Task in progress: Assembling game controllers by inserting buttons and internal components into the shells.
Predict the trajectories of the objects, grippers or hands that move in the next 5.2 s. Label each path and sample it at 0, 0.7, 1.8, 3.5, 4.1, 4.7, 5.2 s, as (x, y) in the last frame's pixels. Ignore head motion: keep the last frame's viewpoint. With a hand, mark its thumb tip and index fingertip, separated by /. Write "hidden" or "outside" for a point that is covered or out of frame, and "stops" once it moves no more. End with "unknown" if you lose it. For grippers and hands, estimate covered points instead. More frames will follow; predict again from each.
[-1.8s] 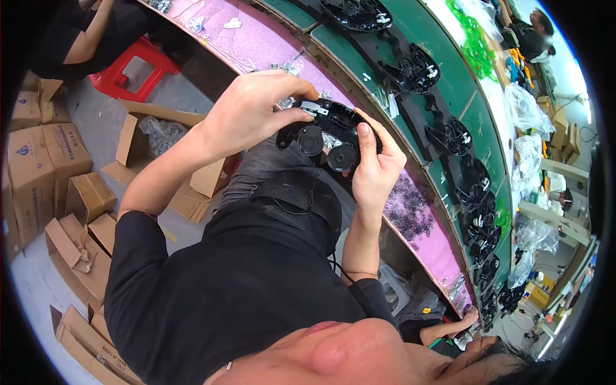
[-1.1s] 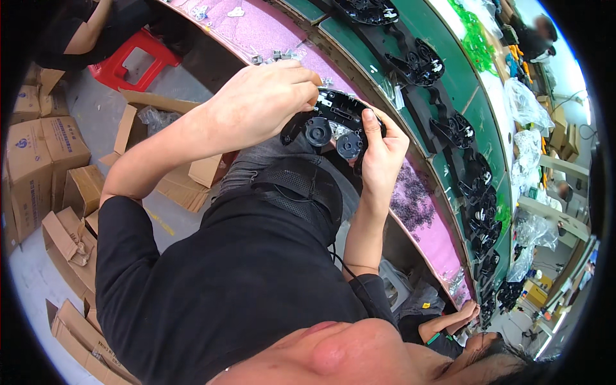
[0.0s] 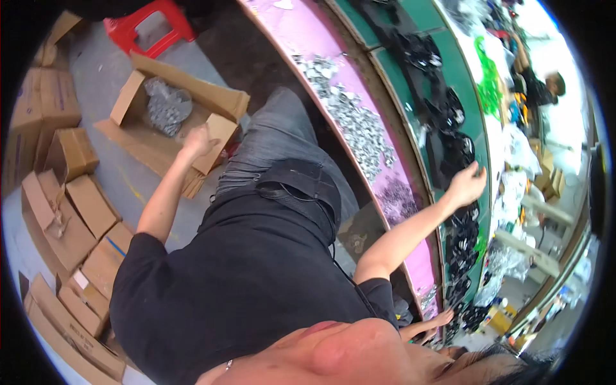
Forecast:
clear plastic bag of grey buttons: (167, 106) (155, 103) (150, 102) (195, 127) (208, 106) stops
handful of grey buttons: hidden hidden hidden hidden (182, 99) (309, 45) (303, 36)
left hand: (220, 139)/(208, 125) (178, 99)/(173, 110) (168, 126)/(179, 127) (217, 139)/(213, 136) (196, 113)/(193, 112) (309, 50)/(314, 39) (256, 42)/(267, 38)
right hand: (476, 162)/(484, 168) (275, 88)/(264, 77) (177, 114)/(213, 90) (201, 108)/(198, 124) (212, 92)/(207, 113) (217, 96)/(214, 118) (214, 96)/(208, 115)

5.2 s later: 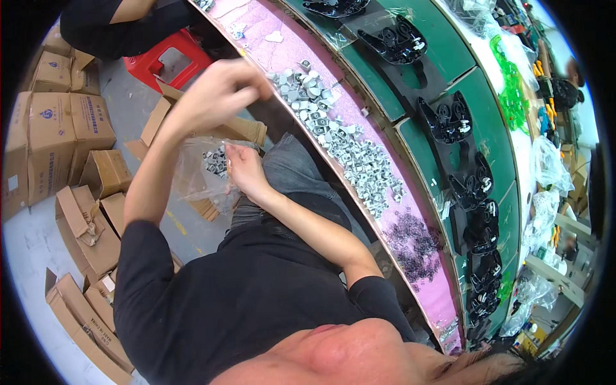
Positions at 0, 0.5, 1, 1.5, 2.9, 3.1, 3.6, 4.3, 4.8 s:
clear plastic bag of grey buttons: (210, 171) (206, 169) (203, 166) (207, 172) (214, 167) (217, 170) (220, 169) (190, 184) (194, 173)
handful of grey buttons: hidden hidden hidden (220, 151) (302, 73) hidden hidden hidden hidden
left hand: (252, 98)/(264, 90) (244, 163)/(246, 161) (244, 171)/(246, 168) (227, 166)/(226, 161) (295, 71)/(309, 58) (344, 93)/(347, 81) (347, 106)/(335, 94) (228, 173)/(228, 172) (248, 178)/(254, 165)
right hand: (226, 144)/(223, 161) (216, 158)/(213, 171) (223, 150)/(222, 163) (231, 143)/(226, 157) (234, 146)/(232, 162) (235, 147)/(228, 156) (236, 146)/(231, 159) (224, 154)/(222, 169) (221, 153)/(213, 159)

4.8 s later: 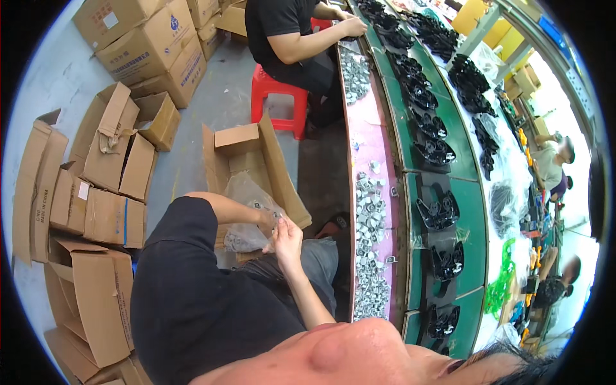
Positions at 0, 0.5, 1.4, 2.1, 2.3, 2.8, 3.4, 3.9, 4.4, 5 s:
clear plastic bag of grey buttons: (250, 212) (249, 213) (267, 214) (263, 214) (265, 214) (264, 217) (267, 217) (259, 217) stops
handful of grey buttons: hidden hidden (280, 190) (382, 199) hidden hidden hidden hidden hidden hidden
left hand: (268, 235)/(279, 229) (273, 234)/(275, 225) (284, 200)/(292, 195) (370, 212)/(385, 204) (372, 213)/(385, 205) (391, 216)/(390, 201) (370, 248)/(373, 239) (269, 214)/(271, 212) (299, 215)/(301, 212) (263, 216)/(266, 211)
right hand: (282, 216)/(272, 214) (285, 214)/(274, 217) (296, 210)/(287, 218) (289, 213)/(280, 209) (290, 213)/(280, 207) (291, 215)/(281, 211) (286, 216)/(278, 212) (278, 213)/(271, 205) (279, 211)/(277, 200) (282, 215)/(278, 208)

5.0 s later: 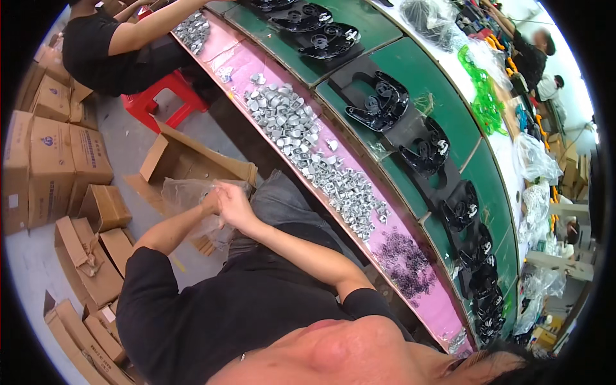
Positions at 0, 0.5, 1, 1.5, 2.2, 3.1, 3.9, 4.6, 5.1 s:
clear plastic bag of grey buttons: (197, 206) (205, 203) (202, 203) (205, 200) (204, 205) (204, 202) (211, 196) stops
handful of grey buttons: hidden (204, 193) (254, 80) (272, 90) hidden hidden hidden hidden hidden
handful of grey buttons: hidden hidden hidden hidden hidden hidden (204, 176) (292, 111) hidden
left hand: (222, 203)/(222, 197) (208, 204)/(211, 200) (262, 86)/(264, 82) (269, 94)/(273, 88) (229, 206)/(232, 198) (249, 186)/(251, 177) (214, 175)/(216, 172) (289, 127)/(298, 113) (280, 121)/(289, 100)
right hand: (218, 190)/(213, 187) (222, 181)/(213, 180) (225, 180)/(216, 179) (225, 183)/(216, 182) (217, 190)/(212, 184) (221, 187)/(215, 190) (232, 174)/(222, 173) (232, 178)/(223, 178) (229, 183)/(222, 178)

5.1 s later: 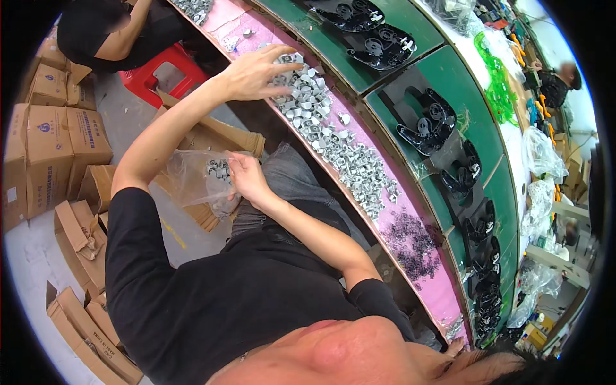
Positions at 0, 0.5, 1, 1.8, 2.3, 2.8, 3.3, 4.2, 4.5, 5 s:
clear plastic bag of grey buttons: (207, 176) (226, 171) (189, 155) (219, 167) (216, 167) (220, 154) stops
small grey plastic bracket: hidden hidden hidden hidden hidden hidden hidden (393, 188) (381, 177) (345, 145)
small black spring: hidden hidden hidden hidden (414, 204) (408, 216) (403, 216) (393, 185) (385, 176) hidden
left hand: (286, 91)/(297, 67) (206, 185)/(204, 159) (159, 152)/(162, 155) (205, 172)/(202, 169) (203, 164)/(197, 158) (372, 200)/(372, 192) (395, 188)/(392, 182) (383, 191)/(394, 182) (372, 180)/(385, 171) (338, 148)/(346, 139)
right hand: (229, 159)/(221, 153) (202, 167)/(195, 167) (212, 170)/(213, 153) (400, 221)/(404, 214) (418, 204)/(416, 199) (413, 219)/(417, 210) (404, 220)/(409, 212) (396, 187)/(398, 177) (392, 180)/(390, 167) (357, 144)/(356, 129)

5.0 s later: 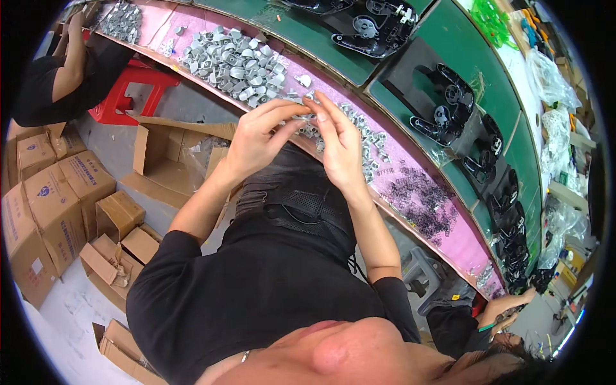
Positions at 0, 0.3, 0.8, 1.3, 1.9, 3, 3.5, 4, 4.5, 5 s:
grey trigger button: (304, 81) (355, 57) (439, 31) (451, 19) stops
grey trigger button: hidden hidden hidden hidden (295, 89) (341, 114) (340, 120) (349, 137) (359, 134) (356, 129)
small grey plastic bracket: (306, 116) (272, 105) (269, 108) (248, 112) (271, 119) (335, 126) (336, 131) (355, 143) hidden hidden
black controller shell: (446, 106) (446, 106) (446, 106) (446, 106) (446, 106) (446, 106) (446, 106) (446, 106) (461, 130) (473, 158)
left hand: (298, 123)/(305, 109) (273, 112)/(274, 98) (269, 115)/(270, 99) (247, 121)/(247, 107) (265, 126)/(268, 110) (325, 129)/(331, 119) (326, 133)/(331, 124) (343, 146)/(360, 128) (353, 147)/(365, 127) (349, 141)/(360, 121)
right hand: (321, 111)/(318, 92) (306, 87)/(307, 73) (435, 35)/(441, 28) (295, 91)/(295, 80) (290, 100)/(291, 81) (348, 118)/(342, 103) (348, 127)/(343, 111) (362, 137)/(367, 119) (458, 147)/(460, 155) (490, 178)/(491, 166)

